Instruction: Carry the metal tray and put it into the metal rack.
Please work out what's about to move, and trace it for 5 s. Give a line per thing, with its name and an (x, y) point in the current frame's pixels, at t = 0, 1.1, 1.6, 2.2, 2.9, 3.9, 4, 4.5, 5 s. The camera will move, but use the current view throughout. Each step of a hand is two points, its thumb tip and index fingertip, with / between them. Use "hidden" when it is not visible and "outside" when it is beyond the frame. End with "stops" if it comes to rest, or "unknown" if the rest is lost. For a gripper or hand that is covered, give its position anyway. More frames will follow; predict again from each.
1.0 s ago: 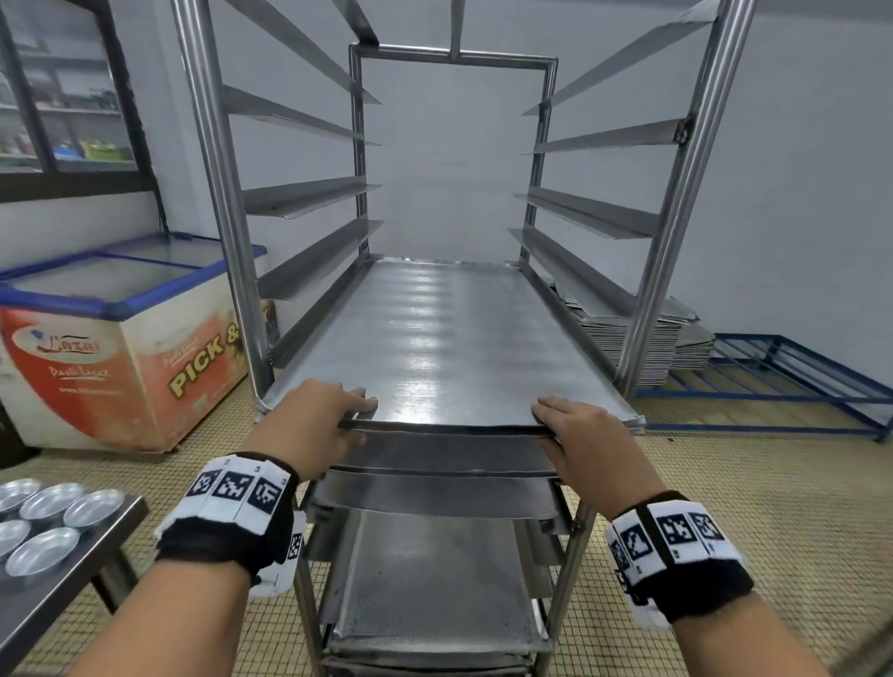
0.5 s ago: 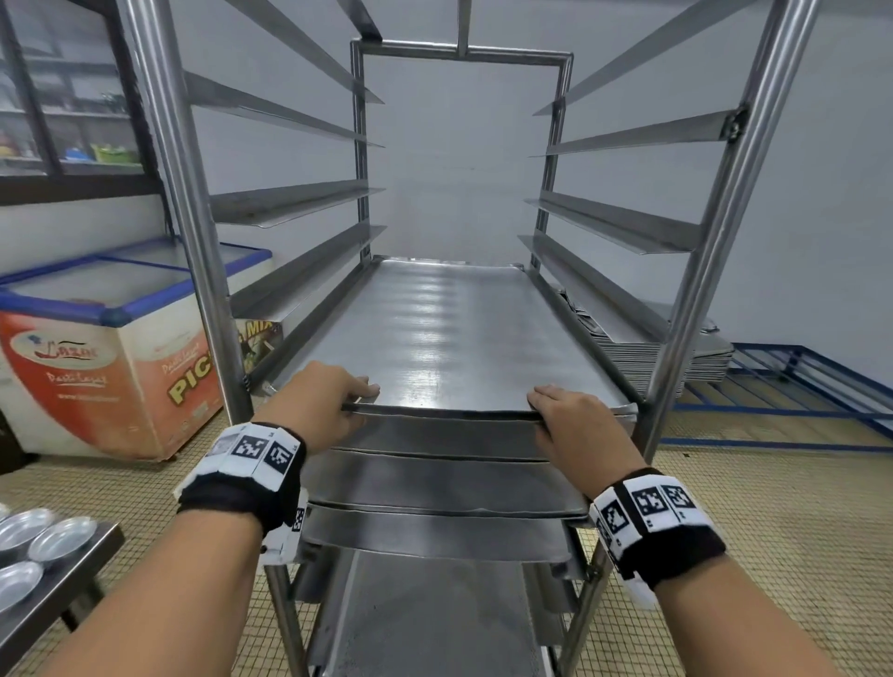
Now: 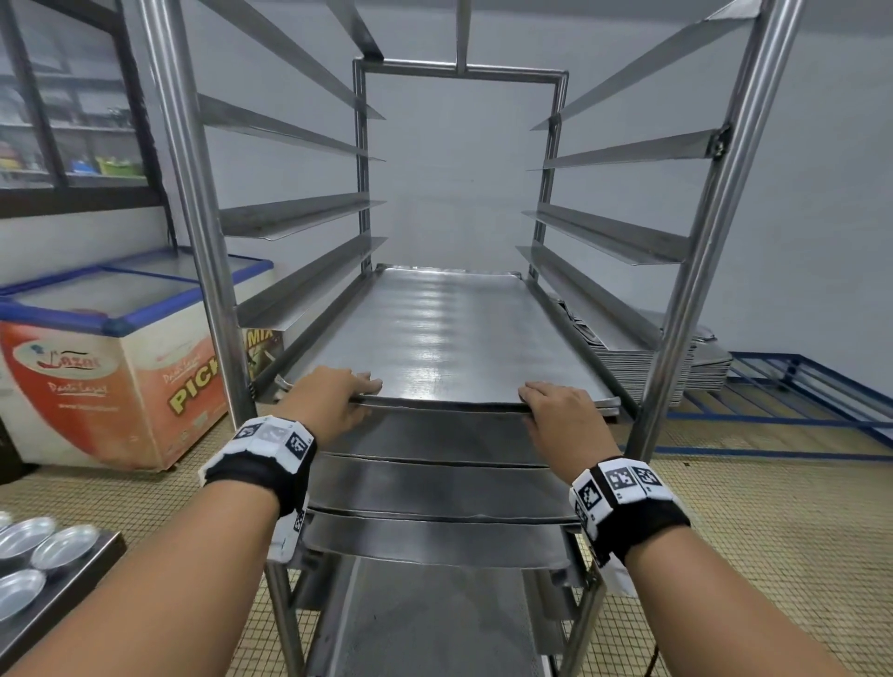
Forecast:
flat metal tray: (448, 332) (445, 329) (443, 319) (429, 298) (431, 277) (430, 252) (434, 249) (445, 239) (449, 232)
tall metal tray rack: (448, 357) (443, 347) (442, 329) (429, 307) (431, 284) (430, 258) (434, 256) (445, 244) (448, 236)
left hand: (362, 405)/(380, 380) (236, 286)/(220, 290) (236, 265)/(222, 275) (251, 252)/(235, 258) (290, 236)/(282, 241) (335, 220)/(325, 224) (340, 218)/(331, 223) (364, 214)/(358, 217) (378, 212)/(370, 214)
right hand: (531, 417)/(521, 399) (674, 311)/(697, 306) (659, 295)/(680, 302) (606, 276)/(622, 279) (568, 255)/(581, 258) (538, 236)/(549, 238) (537, 235)/(548, 237) (529, 228)/(537, 229) (523, 223)/(530, 224)

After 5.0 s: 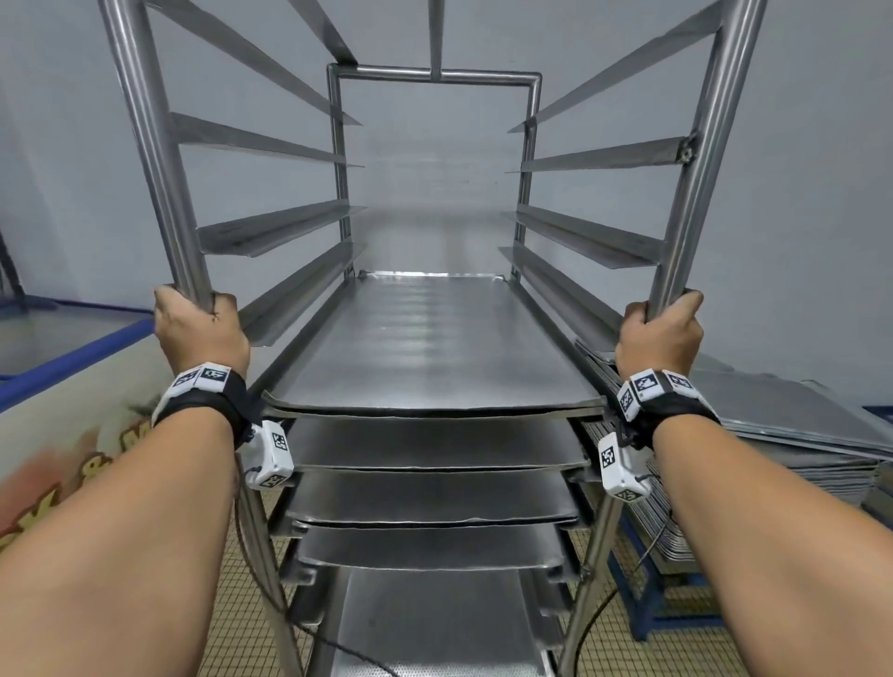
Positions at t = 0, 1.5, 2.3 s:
flat metal tray: (433, 338) (448, 258) (452, 247)
tall metal tray rack: (433, 350) (448, 262) (453, 250)
left hand: (209, 295)/(187, 301) (344, 236)/(336, 241) (362, 227)/(355, 231)
right hand: (652, 307)/(671, 307) (559, 243)/(568, 242) (546, 235)/(553, 235)

